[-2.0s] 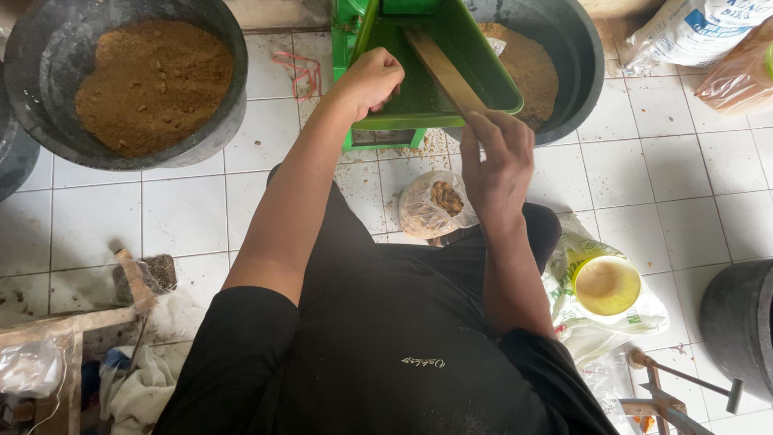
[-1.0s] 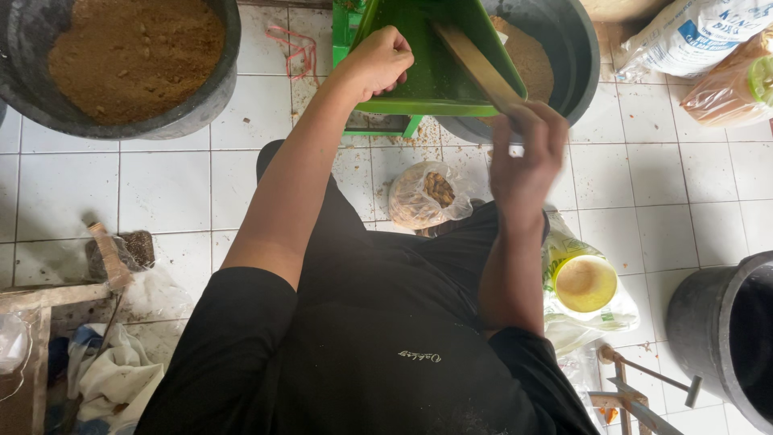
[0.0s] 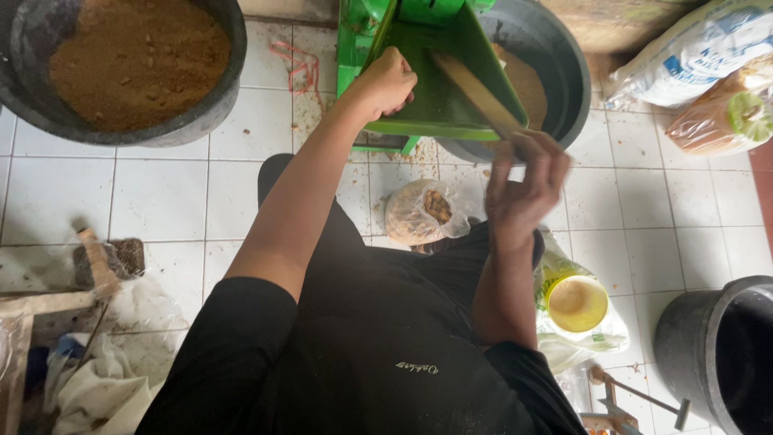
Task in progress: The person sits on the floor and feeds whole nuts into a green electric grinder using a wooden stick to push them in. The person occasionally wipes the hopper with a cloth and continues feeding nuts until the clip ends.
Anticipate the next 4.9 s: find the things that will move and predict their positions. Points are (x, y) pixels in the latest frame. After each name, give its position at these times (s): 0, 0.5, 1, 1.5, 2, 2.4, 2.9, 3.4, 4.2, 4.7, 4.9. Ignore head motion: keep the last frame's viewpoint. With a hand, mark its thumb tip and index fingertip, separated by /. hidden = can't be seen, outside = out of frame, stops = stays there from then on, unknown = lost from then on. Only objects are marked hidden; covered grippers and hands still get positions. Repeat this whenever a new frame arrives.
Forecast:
flat wooden stick: (481, 99) (464, 85) (465, 78) (530, 139) (544, 152) (509, 135) (483, 92) (536, 135) (517, 127) (513, 128) (532, 135)
left hand: (409, 76)/(404, 74) (432, 85)/(413, 95) (424, 82)/(421, 87) (413, 75)/(410, 75) (422, 68)/(402, 38) (411, 85)/(416, 79) (408, 88)/(417, 84) (417, 87)/(410, 81) (419, 90)/(411, 81) (419, 83)/(415, 80) (419, 74)/(407, 45)
right hand: (506, 137)/(513, 131) (474, 126)/(481, 118) (476, 125)/(483, 113) (592, 175)/(606, 171) (615, 185)/(626, 194) (547, 173)/(559, 170) (492, 139)/(501, 130) (592, 170)/(594, 173) (549, 180)/(569, 177) (540, 171)/(570, 170) (572, 174)/(599, 173)

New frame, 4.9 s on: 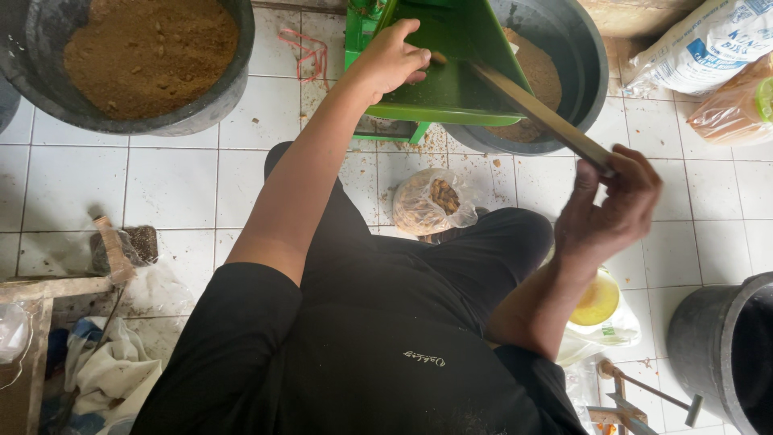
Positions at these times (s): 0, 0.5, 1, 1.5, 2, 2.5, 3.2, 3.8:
flat wooden stick: (543, 116) (506, 105) (466, 60) (515, 110) (425, 127) (546, 143) (559, 186) (504, 147)
left hand: (427, 53)/(415, 23) (417, 62)/(425, 62) (428, 67)/(425, 67) (423, 72)/(424, 68) (421, 104)/(443, 89) unknown
right hand: (585, 157)/(614, 156) (535, 150)/(553, 146) (471, 115)/(482, 103) (559, 150)/(574, 150) (442, 185)/(478, 142) (546, 180)/(564, 176) (598, 227)/(588, 224) (572, 197)/(564, 196)

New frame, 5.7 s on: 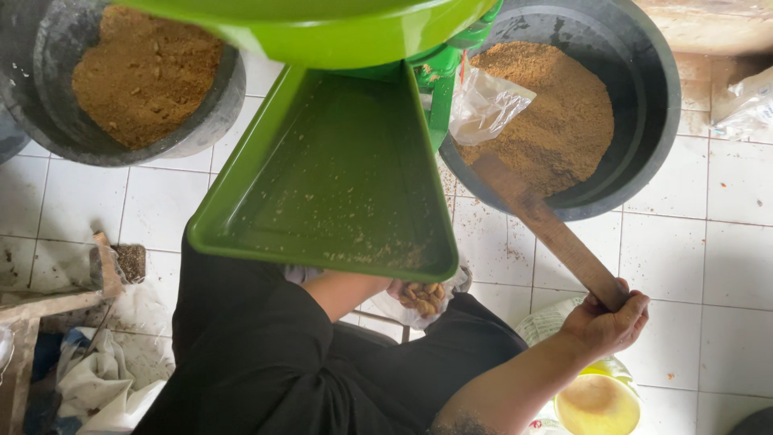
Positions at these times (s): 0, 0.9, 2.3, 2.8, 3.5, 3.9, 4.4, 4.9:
flat wooden stick: (551, 230) (541, 234) (422, 253) (343, 210) (416, 220) (529, 227) (631, 226) (571, 197)
handful of tan nuts: (423, 296) (349, 286) (244, 144) (255, 145) (261, 145) (283, 144) (291, 158) (297, 155)
left hand: (491, 277)/(493, 294) (348, 239)/(384, 271) (225, 94)/(252, 101) (237, 98)/(273, 107) (243, 96)/(278, 106) (265, 93)/(292, 121) (289, 119)/(312, 134) (297, 112)/(318, 127)
right hand: (649, 297)/(642, 294) (628, 321)/(621, 310) (482, 392)/(512, 374) (378, 291)/(370, 293) (478, 332)/(491, 335) (617, 382)/(595, 353) (562, 305)/(552, 290) (555, 300)/(549, 288)

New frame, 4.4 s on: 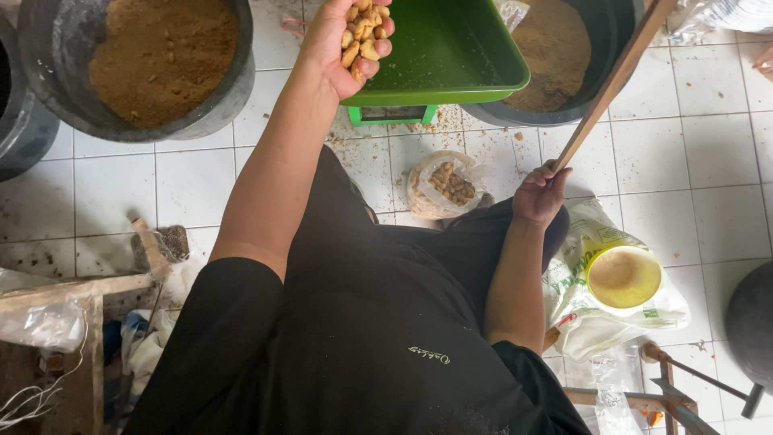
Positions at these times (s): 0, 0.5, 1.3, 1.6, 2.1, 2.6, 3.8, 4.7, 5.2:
flat wooden stick: (612, 82) (563, 73) (417, 41) (422, 38) (428, 44) (410, 62) (426, 38) (415, 57) (412, 55)
handful of tan nuts: (364, 34) (363, 38) (351, 29) (350, 24) (353, 29) stops
left hand: outside/(380, 8) outside/(380, 8) outside outside outside outside outside stops
right hand: (573, 170)/(563, 160) (568, 164)/(560, 158) (437, 97)/(444, 81) (439, 105)/(445, 91) (446, 102)/(452, 89) (439, 118)/(444, 104) (471, 81)/(481, 78) (455, 104)/(453, 90) (451, 132)/(435, 106)

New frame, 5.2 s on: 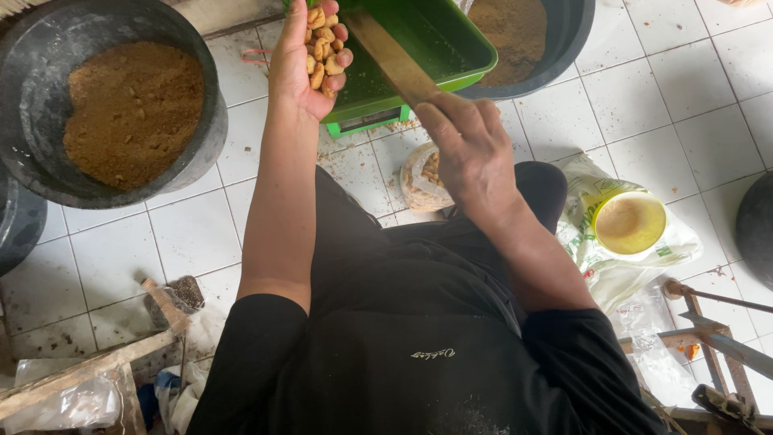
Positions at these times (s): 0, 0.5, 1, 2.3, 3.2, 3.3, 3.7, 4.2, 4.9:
flat wooden stick: (394, 63) (398, 65) (392, 29) (428, 31) (450, 61) (457, 64) (482, 72) (416, 60) (395, 42)
handful of tan nuts: (324, 50) (326, 49) (324, 46) (331, 47) (333, 53) (337, 56) (335, 64) (328, 55) (329, 59)
left hand: outside/(329, 12) outside/(330, 8) outside/(330, 9) outside/(339, 9) outside/(351, 5) outside/(355, 8) (343, 21)/(353, 25) (325, 10)/(341, 3) (326, 14)/(340, 2)
right hand: (447, 129)/(428, 109) (432, 121)/(415, 96) (434, 92)/(421, 76) (462, 74)/(449, 56) (497, 108)/(500, 95) (507, 117)/(510, 105) (533, 134)/(539, 126) (456, 102)/(444, 84) (430, 85)/(417, 67)

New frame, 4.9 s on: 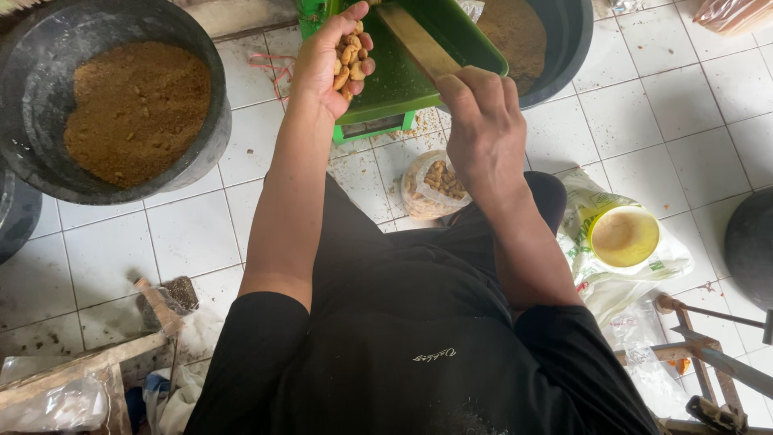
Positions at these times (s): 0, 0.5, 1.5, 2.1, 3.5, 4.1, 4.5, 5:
flat wooden stick: (420, 47) (418, 27) (429, 50) (428, 47) (600, 72) (489, 82) (439, 59) (468, 70)
handful of tan nuts: (349, 62) (351, 59) (349, 62) (353, 56) (382, 29) (357, 59) stops
left hand: (349, 18)/(364, 8) (349, 17)/(364, 7) (349, 16)/(363, 3) (352, 19)/(367, 8) outside (364, 14)/(376, 24) stops
right hand: (451, 90)/(440, 71) (458, 50)/(460, 42) (466, 100)/(453, 80) (459, 112)/(444, 85) (672, 171)/(675, 163) (547, 128)/(553, 122) (471, 97)/(469, 84) (524, 115)/(529, 104)

